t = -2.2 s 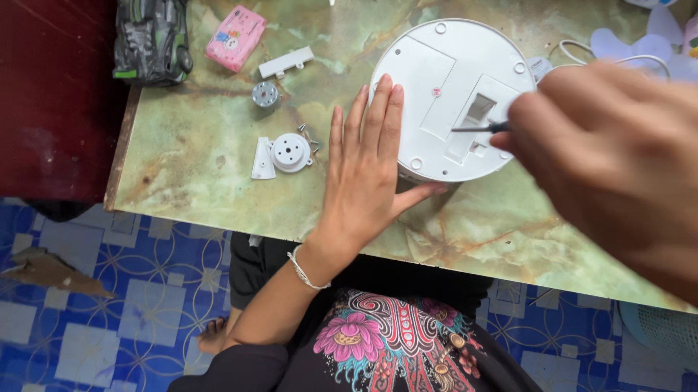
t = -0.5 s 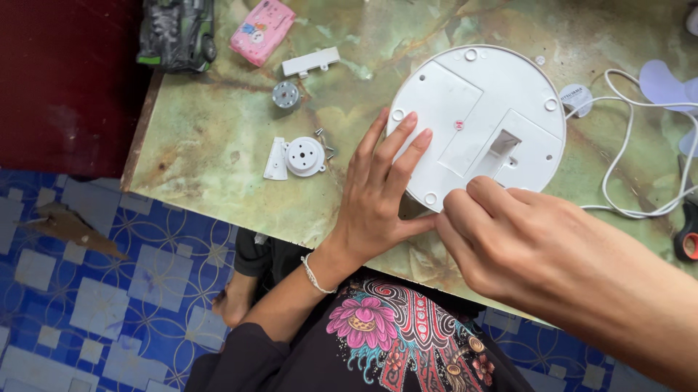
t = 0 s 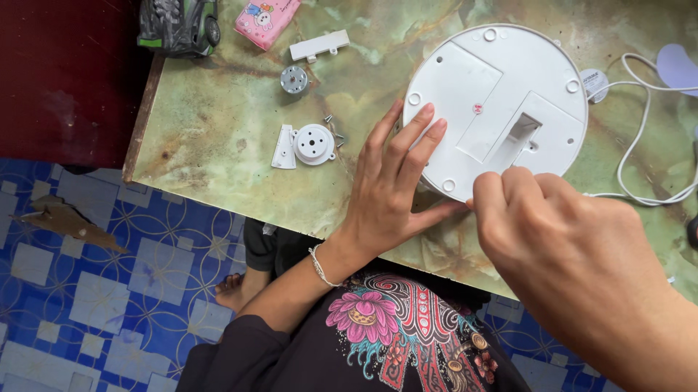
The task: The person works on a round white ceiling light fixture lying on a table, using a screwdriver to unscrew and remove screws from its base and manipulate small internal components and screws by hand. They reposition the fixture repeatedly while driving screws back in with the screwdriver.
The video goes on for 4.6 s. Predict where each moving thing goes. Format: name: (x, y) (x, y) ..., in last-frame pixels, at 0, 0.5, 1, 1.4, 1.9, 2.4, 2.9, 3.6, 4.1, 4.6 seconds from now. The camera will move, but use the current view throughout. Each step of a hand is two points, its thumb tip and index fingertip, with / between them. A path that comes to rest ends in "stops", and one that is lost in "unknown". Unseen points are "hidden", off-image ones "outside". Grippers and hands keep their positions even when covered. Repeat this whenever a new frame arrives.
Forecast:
round white plastic fixture: (495, 113) (492, 118) (499, 118) (508, 117) (508, 117) (514, 117) (517, 113) (515, 118) (515, 117) (508, 133)
small black-handled screwdriver: hidden (521, 204) (557, 183) (535, 199) (506, 198) hidden hidden (554, 199) (540, 194) (496, 196)
left hand: (463, 205)/(440, 123) (460, 212)/(435, 126) (470, 226)/(502, 153) (472, 216)/(508, 153) (473, 220)/(508, 154) (476, 214)/(510, 153) (482, 213)/(513, 148) (480, 215)/(512, 152) (454, 144)/(435, 45) (454, 145)/(466, 42)
right hand: (526, 221)/(526, 220) (536, 228)/(540, 203) (543, 191)/(574, 166) (520, 196)/(543, 174) (534, 220)/(515, 192) (549, 241)/(511, 211) (532, 230)/(533, 211) (544, 214)/(576, 200) (543, 205)/(567, 173) (500, 203)/(509, 184)

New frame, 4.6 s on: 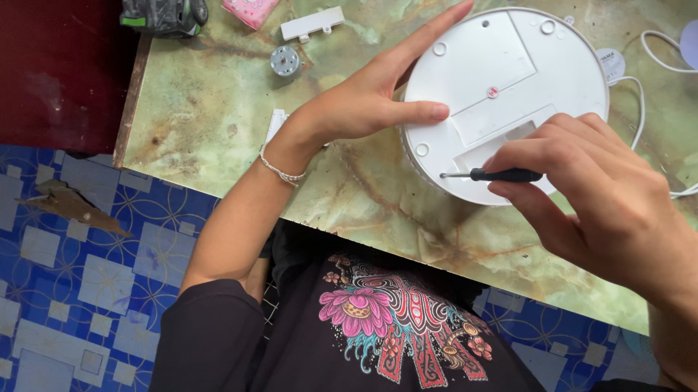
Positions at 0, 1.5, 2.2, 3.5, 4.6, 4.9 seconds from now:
round white plastic fixture: (505, 105) (526, 103) (507, 112) (507, 112) (507, 112) (503, 117)
small black-handled screwdriver: (492, 174) hidden (605, 129) (595, 121) (601, 121) (629, 108)
small metal screw: hidden hidden hidden hidden (550, 91) (589, 63)
left hand: (448, 121)/(461, 8) (462, 121)/(467, 21) (331, 121)/(330, 110) (490, 154)/(514, 142) (556, 197)/(607, 161) (491, 179)/(473, 69)
right hand: (496, 182)/(505, 160) (521, 219)/(513, 201) (625, 139)/(606, 141) (601, 122)/(598, 122) (609, 124)/(605, 117) (633, 116)/(638, 113)

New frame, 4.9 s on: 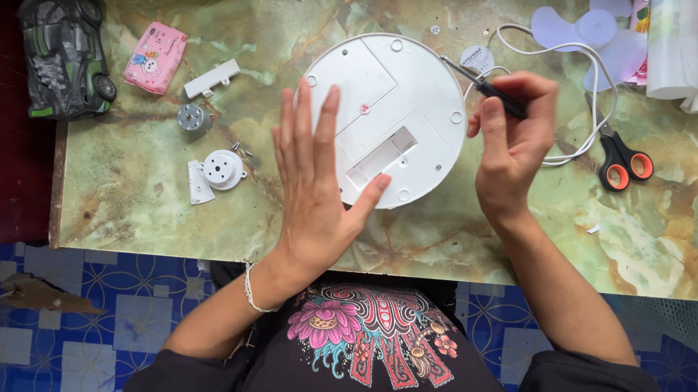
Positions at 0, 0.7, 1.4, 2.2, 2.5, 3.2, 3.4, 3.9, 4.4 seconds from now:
round white plastic fixture: (380, 121) (391, 96) (389, 101) (393, 102) (394, 102) (394, 102) (394, 102) (389, 101) (388, 100)
small black-handled screwdriver: (489, 90) (493, 102) (451, 164) (417, 162) (414, 164) (414, 163) (413, 162) (417, 154) (399, 163)
small metal screw: (445, 60) (437, 84) (398, 171) (377, 176) (376, 176) (376, 175) (377, 175) (382, 173) hidden
left hand: (391, 176)/(332, 86) (338, 143)/(379, 32) (366, 185)/(351, 164) (373, 189)/(371, 179) (374, 191)/(372, 179) (372, 189)/(372, 179) (373, 190)/(373, 181) (377, 179)/(370, 161) (395, 173)/(386, 163)
right hand: (492, 96)/(498, 93) (496, 112)/(522, 104) (450, 167)/(470, 136) (413, 157)/(425, 133) (407, 158)/(422, 137) (406, 154)/(422, 135) (403, 156)/(420, 138) (398, 146)/(426, 137) (379, 155)/(410, 125)

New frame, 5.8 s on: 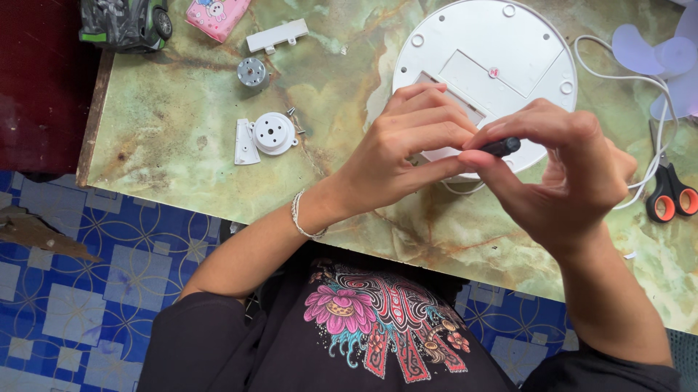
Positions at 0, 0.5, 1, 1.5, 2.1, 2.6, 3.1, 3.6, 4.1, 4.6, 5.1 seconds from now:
small black-handled screwdriver: (490, 150) (492, 151) (481, 162) (499, 158) (486, 157) (499, 156) (481, 167) (491, 163) (484, 157) (477, 152) (490, 140)
left hand: (472, 166)/(474, 149) (460, 172)/(476, 128) (503, 178)/(503, 155) (485, 169)/(504, 145) (486, 171)/(501, 143) (492, 170)/(489, 153) (478, 176)/(488, 160) (476, 171)/(486, 153) (465, 166)/(468, 148) (465, 162)/(481, 146) (472, 155)/(475, 139)
right hand: (463, 148)/(518, 123) (462, 140)/(519, 132) (449, 157)/(530, 148) (492, 155)/(512, 136) (489, 151)/(508, 129) (480, 159)/(522, 133) (482, 165)/(508, 162) (455, 150)/(512, 144) (511, 189)/(481, 142) (468, 163)/(480, 136) (474, 140)/(494, 113)

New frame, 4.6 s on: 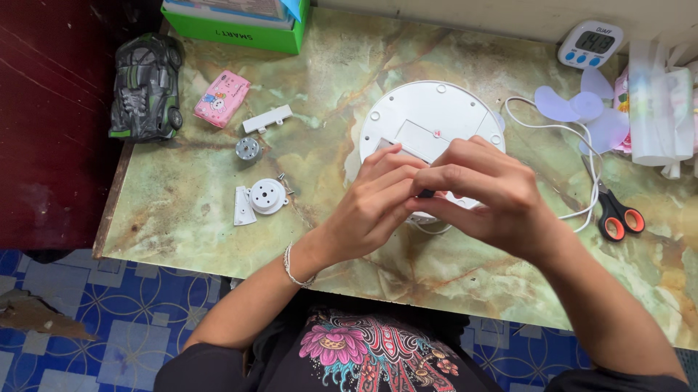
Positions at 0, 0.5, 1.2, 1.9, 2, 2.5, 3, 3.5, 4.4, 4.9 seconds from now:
small black-handled screwdriver: (424, 194) (432, 184) (426, 204) (424, 205) hidden hidden hidden (421, 194) (433, 208) (438, 202)
left hand: (420, 204)/(429, 190) (423, 197)/(422, 185) (416, 211)/(427, 196) (422, 217)/(428, 199) (421, 211)/(431, 186) (390, 187)/(412, 132) (392, 194)/(414, 137) (397, 191)/(416, 136) (398, 193)/(418, 138) (398, 198)/(420, 140)
right hand: (418, 204)/(419, 181) (419, 185)/(426, 164) (416, 208)/(437, 187) (404, 212)/(425, 175) (424, 227)/(411, 197) (474, 208)/(438, 182) (472, 217)/(440, 192) (456, 208)/(440, 185) (471, 220)/(428, 206) (469, 218)/(406, 194)

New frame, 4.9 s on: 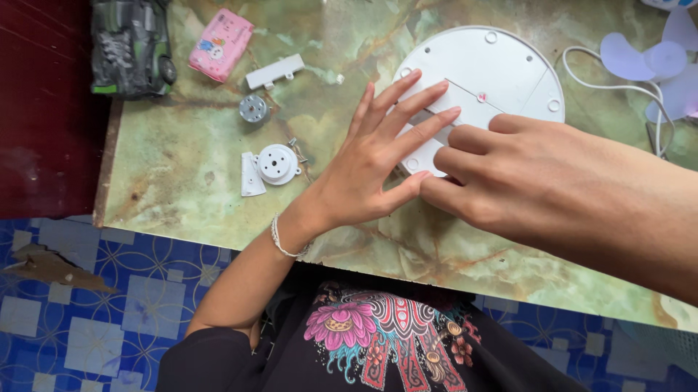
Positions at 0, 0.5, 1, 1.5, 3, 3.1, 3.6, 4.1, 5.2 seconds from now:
small black-handled screwdriver: (473, 189) (480, 183) (487, 176) hidden (484, 188) (481, 188) hidden hidden (491, 176)
left hand: (424, 179)/(458, 112) (424, 178)/(452, 109) (426, 177)/(455, 110) (422, 177)/(454, 111) (439, 188)/(440, 161) (436, 186)/(439, 161) (441, 189)/(423, 89) (445, 184)/(428, 91) (444, 180)/(435, 96)
right hand: (510, 210)/(435, 178) (456, 183)/(493, 172) (523, 208)/(477, 182) (510, 206)/(452, 173) (544, 223)/(496, 184) (537, 222)/(485, 183) (514, 214)/(490, 199) (513, 201)/(499, 176) (529, 202)/(489, 178)

